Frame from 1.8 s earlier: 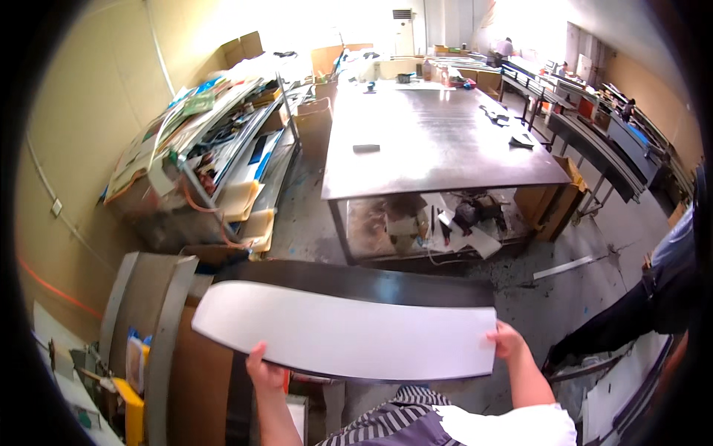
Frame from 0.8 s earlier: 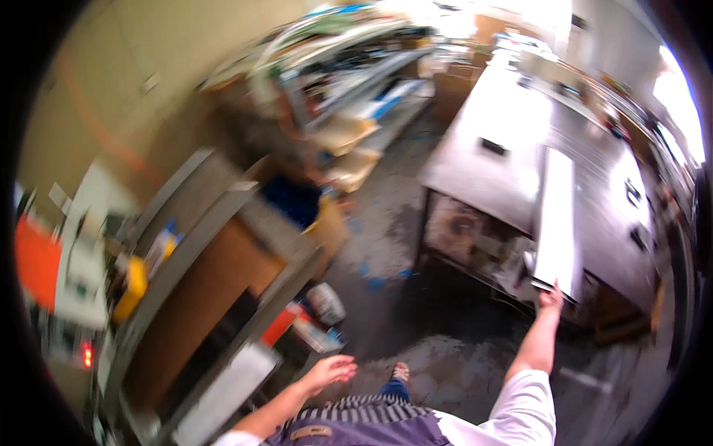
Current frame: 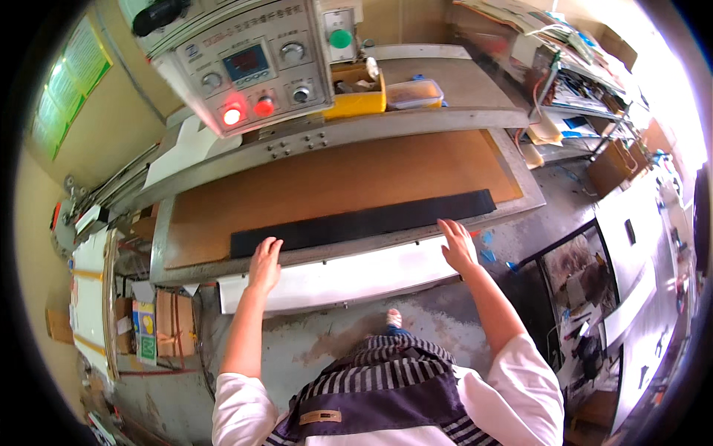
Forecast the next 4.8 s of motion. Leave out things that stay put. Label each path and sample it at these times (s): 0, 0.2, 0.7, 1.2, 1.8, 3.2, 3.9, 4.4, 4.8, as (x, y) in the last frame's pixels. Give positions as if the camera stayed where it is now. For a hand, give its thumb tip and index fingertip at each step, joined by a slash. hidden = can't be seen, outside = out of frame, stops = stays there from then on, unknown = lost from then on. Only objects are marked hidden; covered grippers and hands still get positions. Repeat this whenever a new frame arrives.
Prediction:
long narrow black strip: (365, 223) (363, 225) (365, 233) (343, 204) (320, 176) (305, 165) stops
large white paper sheet: hidden hidden hidden hidden hidden (155, 172) (265, 194) (324, 235) (334, 254)
left hand: (276, 267)/(279, 242) (275, 254)/(283, 221) (285, 259)/(294, 223) (265, 231)/(272, 199) (258, 198)/(261, 175) (158, 245)/(174, 221) (341, 270)/(322, 238) (207, 262)/(192, 241) (203, 270)/(209, 275)
right hand: (443, 247)/(439, 222) (433, 229)/(422, 201) (433, 231)/(418, 200) (403, 206)/(389, 176) (370, 164)/(369, 155) (259, 205)/(250, 195) (315, 233)/(311, 201) (460, 228)/(456, 218) (468, 251)/(469, 247)

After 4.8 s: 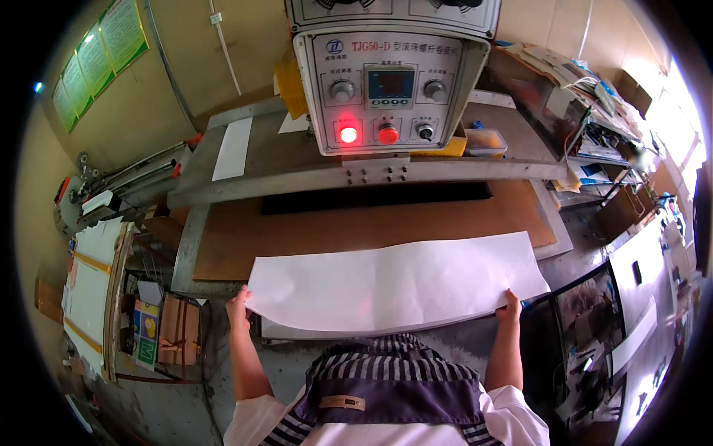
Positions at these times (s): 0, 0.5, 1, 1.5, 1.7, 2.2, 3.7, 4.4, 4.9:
large white paper sheet: (396, 285) (409, 283) (419, 245) (387, 211) (387, 207) (420, 188) (456, 210) hidden hidden
left hand: (243, 288)/(247, 294) (262, 272)/(260, 267) (283, 230)/(283, 227) (249, 195)/(240, 189) (307, 175)/(301, 163) (319, 171)/(311, 170) (318, 175)/(310, 180) (469, 332)/(468, 327) (507, 311)/(504, 308)
right hand: (506, 289)/(506, 286) (520, 288)/(523, 281) (533, 266)/(534, 261) (465, 232)/(468, 231) (455, 226)/(458, 226) (454, 237)/(452, 238) (453, 239)/(460, 211) (522, 393)/(517, 397) (566, 377)/(557, 377)

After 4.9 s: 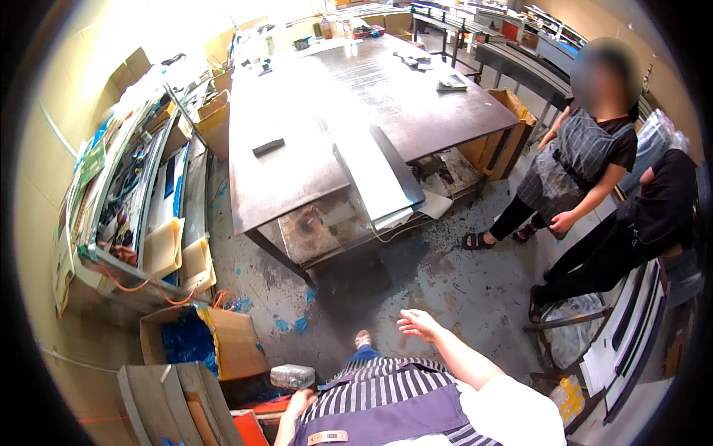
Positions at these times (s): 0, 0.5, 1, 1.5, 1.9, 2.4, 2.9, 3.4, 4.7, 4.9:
stack of long black sheets with white backing: (370, 167) (370, 167) (366, 145) (362, 132) (379, 133) (328, 117) (365, 140) (427, 103) stops
left hand: (319, 394)/(316, 390) (328, 268)/(328, 258) (326, 236)/(328, 232) (333, 157)/(342, 162) (337, 134)/(340, 136) (272, 154)/(270, 152) (330, 185)/(332, 187) (371, 247)/(374, 247) (496, 196)/(494, 198) (510, 173)/(509, 175)
right hand: (405, 312)/(403, 317) (395, 241)/(400, 250) (403, 216)/(405, 219) (427, 211)/(434, 207) (439, 238)/(451, 229) (437, 164)/(440, 157) (405, 138)/(406, 130) (418, 287)/(424, 286) (571, 227)/(570, 228) (578, 220)/(577, 222)

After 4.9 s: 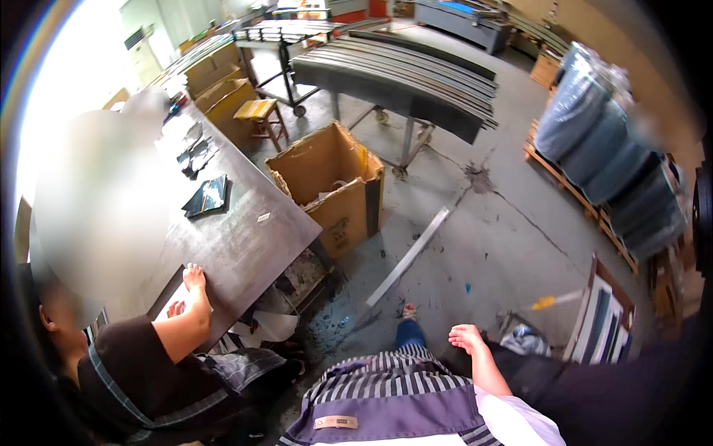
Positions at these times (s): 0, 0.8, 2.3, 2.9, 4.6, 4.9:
open cardboard box with paper scraps: (331, 187) (331, 187) (359, 210) (371, 237) stops
left hand: (300, 335)/(303, 333) (298, 220)/(280, 212) (295, 222)/(270, 213) (298, 223)/(271, 215) (307, 220)/(277, 225) (308, 220)/(279, 226)
right hand: (451, 330)/(450, 329) (412, 180)/(411, 180) (415, 226)/(402, 235) (376, 195)/(351, 190) (220, 159)/(214, 159) (222, 158)/(212, 160)

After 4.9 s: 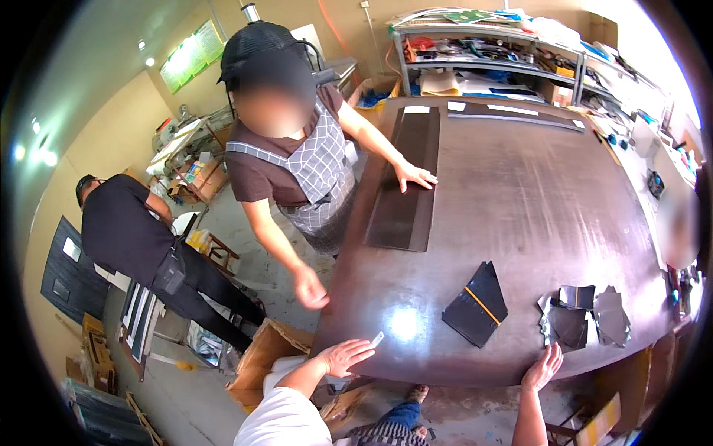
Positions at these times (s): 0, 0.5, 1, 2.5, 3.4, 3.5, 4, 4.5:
small rubber-banded bundle of dark pieces: (577, 298) (577, 298) (577, 298) (577, 298) (568, 262) (554, 243) (542, 235) (542, 235)
left hand: (355, 375)/(374, 350) (349, 378)/(371, 354) (371, 360)/(372, 339) (532, 329)/(539, 305) (563, 281)/(558, 256) (550, 259)/(545, 235) (549, 359)/(563, 318) (542, 362)/(553, 334)
right hand: (544, 359)/(551, 345) (539, 365)/(545, 348) (535, 359)/(542, 343) (568, 360)/(576, 346) (573, 349)/(575, 343) (571, 349)/(573, 344) (570, 347)/(573, 345) (572, 340)/(569, 344)

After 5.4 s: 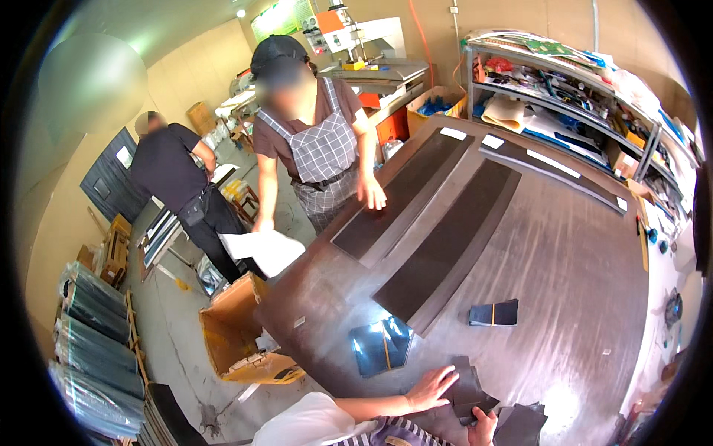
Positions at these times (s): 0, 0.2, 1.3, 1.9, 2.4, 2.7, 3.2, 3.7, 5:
loose pile of glossy black pieces: (468, 390) (467, 389) (458, 386) (451, 389) (433, 390) (376, 359) (345, 322) stops
large rubber-banded bundle of dark tapered pieces: (382, 347) (382, 347) (382, 347) (381, 346) (361, 375) (295, 362) (322, 363) (434, 403) (489, 308)
left hand: (447, 401)/(458, 374) (450, 399)/(438, 373) (445, 417)/(457, 400) (367, 344)/(355, 323) (341, 377)/(343, 367) (276, 372)/(279, 359) (297, 372)/(304, 356) (402, 402)/(408, 390) (471, 442)/(483, 423)
right hand: (476, 408)/(480, 400) (474, 407)/(478, 403) (463, 401)/(466, 399) (459, 405)/(466, 402) (444, 406)/(451, 401) (390, 371)/(395, 366) (382, 373)/(364, 376) outside/(504, 438) (515, 439)/(527, 440)

